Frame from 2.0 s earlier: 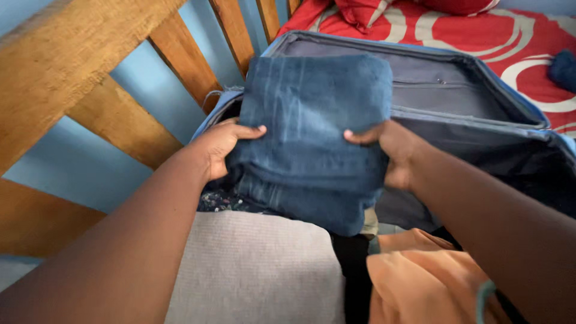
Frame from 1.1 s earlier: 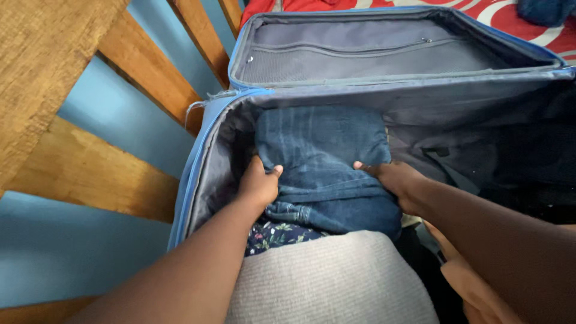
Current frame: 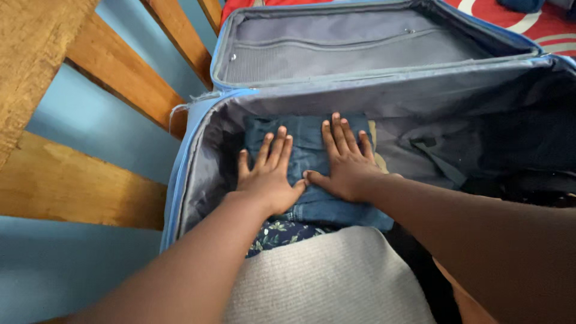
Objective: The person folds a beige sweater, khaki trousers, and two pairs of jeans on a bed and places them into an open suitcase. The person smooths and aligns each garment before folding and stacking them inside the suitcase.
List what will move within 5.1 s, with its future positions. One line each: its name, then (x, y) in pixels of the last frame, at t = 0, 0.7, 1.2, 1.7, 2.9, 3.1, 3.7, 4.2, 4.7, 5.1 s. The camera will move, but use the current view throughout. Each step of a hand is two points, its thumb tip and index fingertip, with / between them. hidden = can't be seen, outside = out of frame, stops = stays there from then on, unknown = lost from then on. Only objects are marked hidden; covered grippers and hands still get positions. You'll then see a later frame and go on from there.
crumpled bunch of blue jeans: (522, 5) (522, 5) (522, 5) (522, 5) (522, 5) (522, 5) (522, 5) (522, 5) outside outside
left hand: (309, 184)/(289, 137) (327, 160)/(303, 135) outside outside outside outside outside outside outside outside
right hand: (307, 176)/(328, 122) (330, 167)/(347, 120) outside outside outside outside outside outside outside outside

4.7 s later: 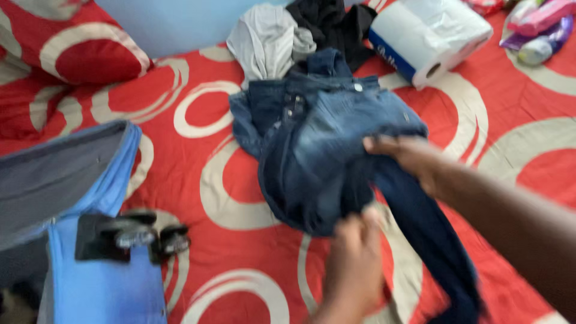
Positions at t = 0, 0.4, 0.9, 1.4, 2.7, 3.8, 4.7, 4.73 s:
dark navy jeans: (396, 180) (391, 196) (463, 144) (398, 148) (398, 148) (398, 148) (376, 150) (374, 155)
crumpled bunch of blue jeans: (320, 148) (307, 145) (277, 124) (260, 164) (238, 156) (215, 84) (200, 103) (200, 103)
left hand: (383, 217)/(378, 233) (315, 158)/(320, 178) (140, 87)/(158, 88) (300, 211)/(278, 205) (202, 159)/(168, 161) (200, 127)/(209, 134) (284, 187)/(276, 205) (285, 187)/(273, 202)
right hand: (368, 146)/(362, 148) (367, 170)/(352, 156) (540, 151)/(524, 142) (432, 214)/(442, 159) (297, 228)/(299, 228) (197, 30)/(175, 27) (328, 181)/(319, 164) (327, 190)/(319, 173)

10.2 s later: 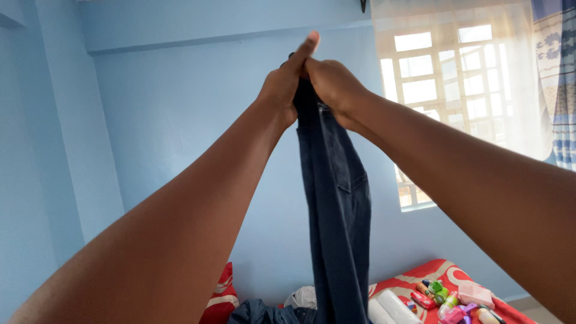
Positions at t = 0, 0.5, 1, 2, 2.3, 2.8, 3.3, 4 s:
dark navy jeans: (337, 212) (319, 214) (339, 228) (325, 234) (324, 227) outside outside outside
left hand: (309, 50)/(312, 71) (272, 78)/(275, 83) (283, 137)/(286, 147) (295, 167)/(289, 167) (298, 162)/(291, 160) outside outside outside
right hand: (308, 69)/(299, 89) (331, 122)/(366, 121) (334, 130)/(341, 142) (330, 166)/(333, 162) (338, 163)/(344, 150) outside outside outside

